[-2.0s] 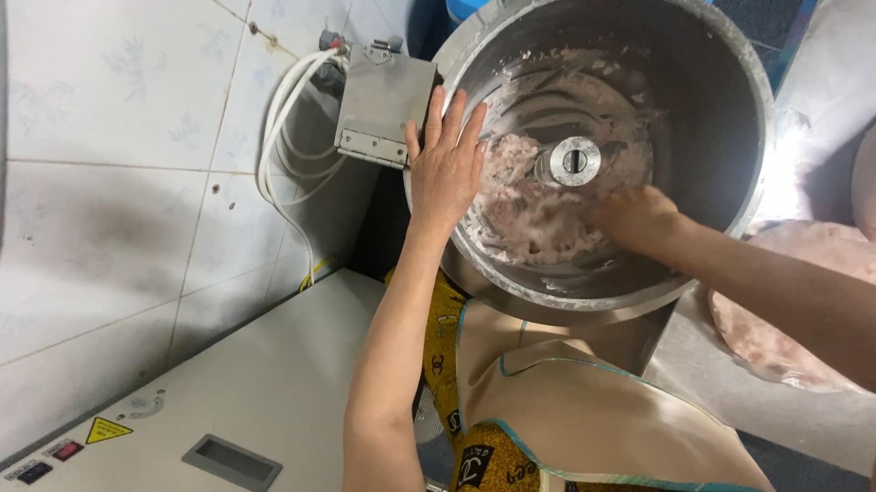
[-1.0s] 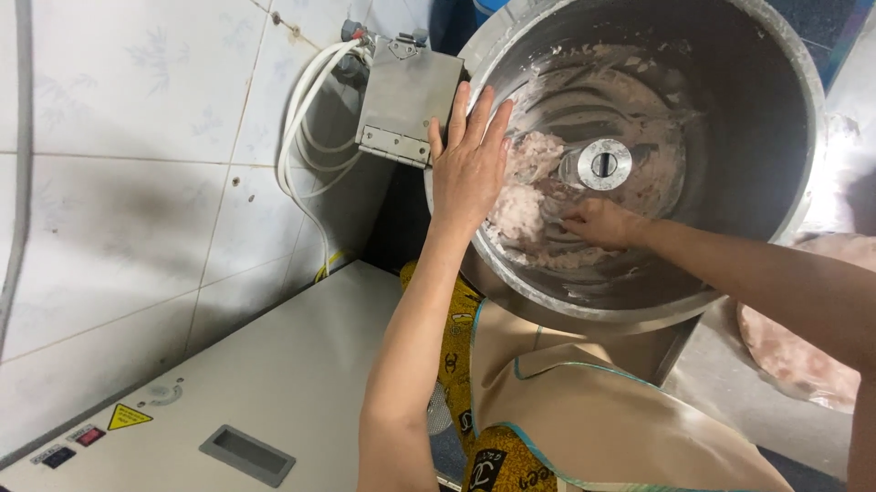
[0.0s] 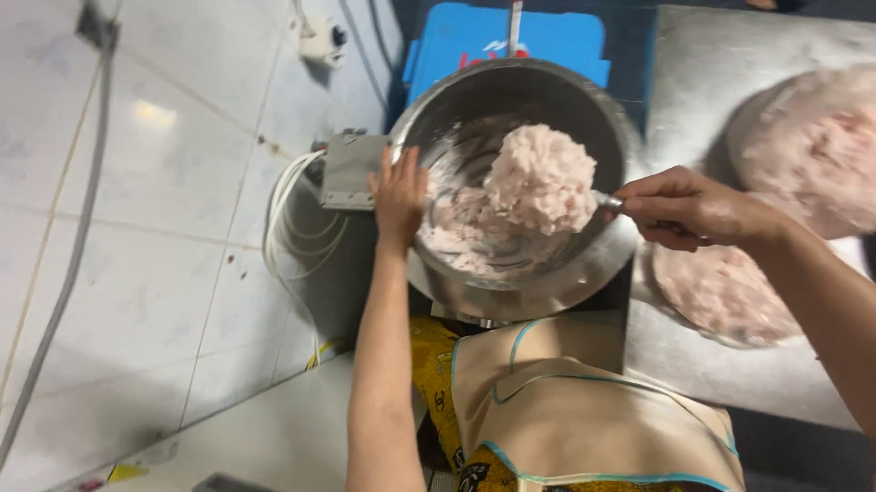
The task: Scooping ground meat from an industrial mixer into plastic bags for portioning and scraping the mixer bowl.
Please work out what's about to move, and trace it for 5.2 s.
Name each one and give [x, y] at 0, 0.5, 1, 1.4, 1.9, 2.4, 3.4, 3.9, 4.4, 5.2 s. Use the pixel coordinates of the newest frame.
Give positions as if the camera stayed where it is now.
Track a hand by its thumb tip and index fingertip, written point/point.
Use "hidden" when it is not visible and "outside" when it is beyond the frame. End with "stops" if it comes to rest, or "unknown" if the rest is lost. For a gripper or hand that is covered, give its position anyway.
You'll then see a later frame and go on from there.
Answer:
large metal spoon: [600, 201] outside [777, 270] [808, 251] [792, 264] [787, 263] [765, 277] [755, 288] [774, 263] [841, 300]
left hand: [424, 173]/[417, 149] [498, 189]/[495, 158] [749, 259]/[754, 203] [733, 237]/[751, 208] [719, 339]/[756, 319] [716, 329]/[743, 312] [699, 304]/[692, 303] [685, 278]/[681, 263] [677, 273]/[683, 259] [728, 266]/[740, 268]
right hand: [628, 210]/[599, 219] outside [801, 306]/[788, 291] [841, 293]/[833, 274] [805, 297]/[805, 285] [799, 297]/[801, 286] [784, 332]/[775, 317] [794, 345]/[778, 329] [817, 315]/[800, 309] [874, 343]/[846, 346]

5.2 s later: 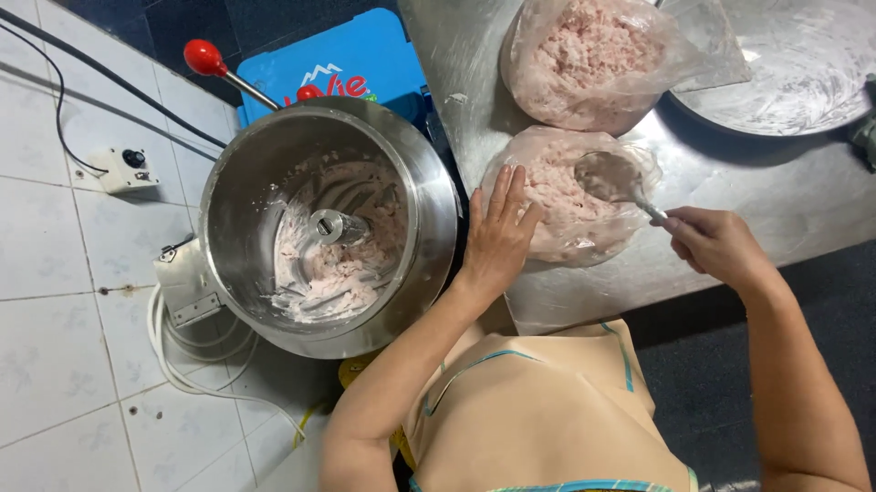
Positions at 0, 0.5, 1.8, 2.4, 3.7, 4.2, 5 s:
large metal spoon: [632, 195] [635, 183] hidden hidden hidden hidden [369, 274]
left hand: [523, 216]/[531, 214] [334, 205]/[303, 169] [247, 246]/[228, 229] [247, 243]/[231, 228] [243, 244]/[233, 230] stops
right hand: [668, 222]/[654, 233] [665, 225]/[653, 216] [427, 204]/[434, 208] [398, 259]/[400, 258] [383, 265]/[377, 258] [400, 242]/[391, 259] [379, 270]/[389, 271]

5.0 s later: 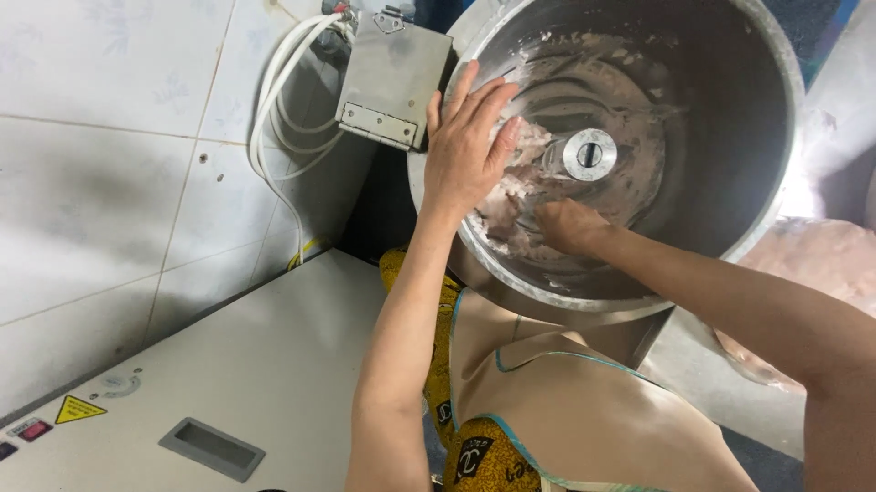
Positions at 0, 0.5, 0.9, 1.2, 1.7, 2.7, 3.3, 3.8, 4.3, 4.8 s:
large metal spoon: [526, 213] [553, 212] [730, 291] outside [843, 354] outside [651, 231] [634, 130] [615, 115] [596, 101]
left hand: [518, 123]/[514, 89] [498, 116]/[514, 81] [495, 106]/[506, 79] [498, 108]/[499, 80] [508, 124]/[497, 94] [491, 114]/[494, 86] [505, 115]/[503, 86] stops
right hand: [543, 222]/[547, 227] [578, 221]/[558, 218] [758, 311]/[763, 347] outside [832, 394]/[826, 376] outside [694, 283]/[677, 252] [667, 152]/[665, 167] [601, 139]/[602, 142] [567, 123]/[568, 129]

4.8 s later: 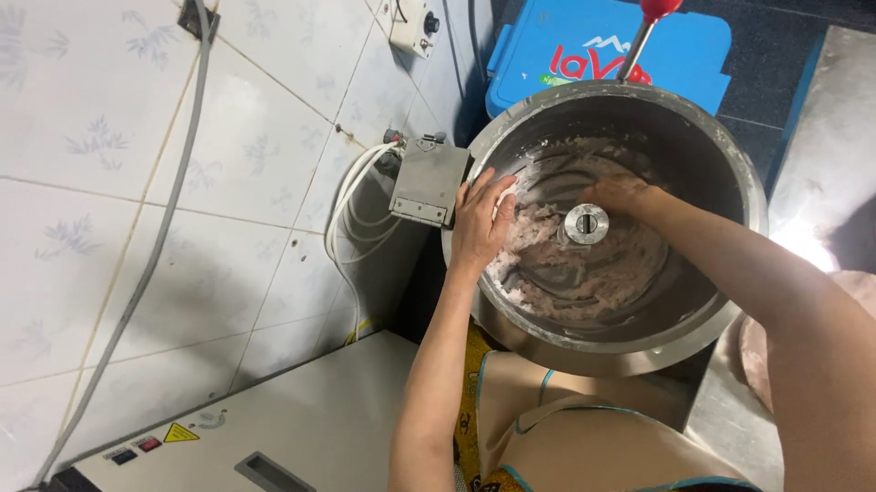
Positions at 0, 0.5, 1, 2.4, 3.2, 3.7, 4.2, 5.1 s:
large metal spoon: [603, 185] [587, 176] [574, 181] hidden hidden [539, 227] [550, 238] [574, 261]
right hand: [582, 203]/[586, 209] [595, 186]/[603, 182] [583, 187]/[587, 185] [565, 239]/[568, 250] [579, 263]/[584, 267] [548, 250]/[550, 259] [588, 284]/[590, 284] [599, 268]/[603, 274]

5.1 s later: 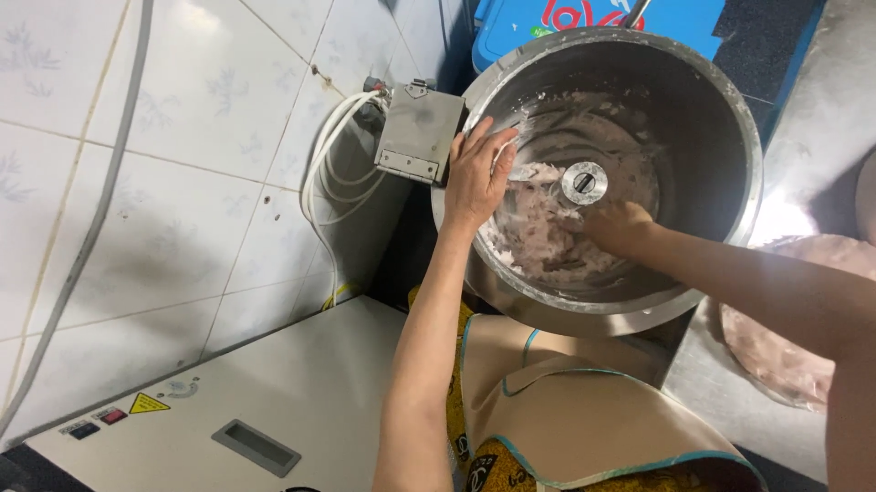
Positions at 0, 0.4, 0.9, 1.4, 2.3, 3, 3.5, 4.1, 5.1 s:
large metal spoon: [564, 224] [566, 234] [552, 244] [559, 241] [659, 258] [643, 274] [811, 301] outside [871, 343]
left hand: [514, 150]/[517, 131] [515, 147]/[520, 128] [514, 147]/[519, 130] [504, 143]/[517, 132] [501, 146]/[513, 134] [503, 148]/[516, 139] [495, 144]/[513, 140] [794, 341]/[804, 323] [818, 318]/[859, 299]
right hand: [589, 232]/[593, 237] [579, 242]/[581, 240] [563, 248]/[572, 259] [584, 245]/[579, 249] [690, 266]/[713, 292] [673, 284]/[691, 309] [846, 323]/[848, 352] outside outside/[861, 381]

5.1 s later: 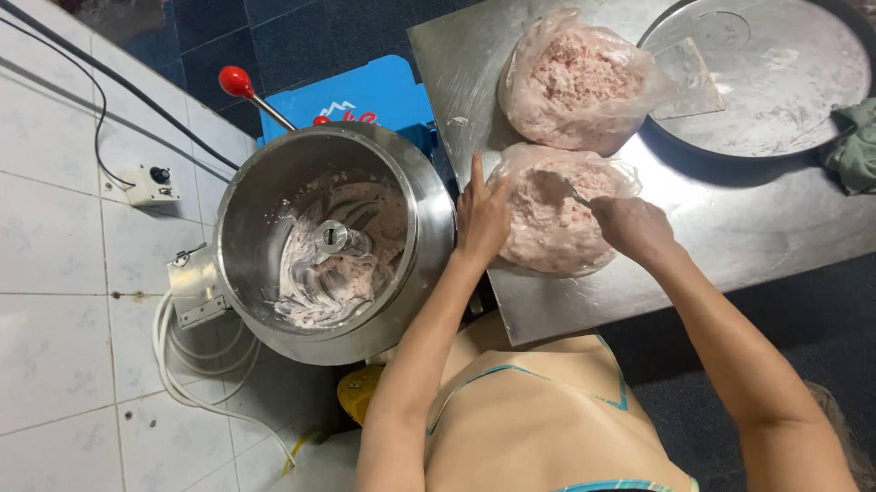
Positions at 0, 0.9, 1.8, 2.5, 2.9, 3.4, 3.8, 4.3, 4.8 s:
large metal spoon: [572, 193] [581, 196] [605, 198] [598, 199] [603, 189] [592, 204] [636, 185] [619, 161] [372, 183]
left hand: [506, 205]/[509, 178] [568, 254]/[574, 201] [541, 238]/[564, 202] [536, 233]/[556, 198] [547, 227]/[534, 181] [557, 222]/[542, 189] [552, 255]/[554, 221] [266, 236]/[253, 214] [267, 248]/[257, 239]
right hand: [600, 218]/[595, 219] [609, 200]/[599, 198] [646, 191]/[634, 201] [633, 181]/[622, 192] [630, 190]/[628, 194] [632, 207]/[623, 209] [697, 191]/[691, 193] [716, 190]/[684, 197] [381, 168]/[376, 168]

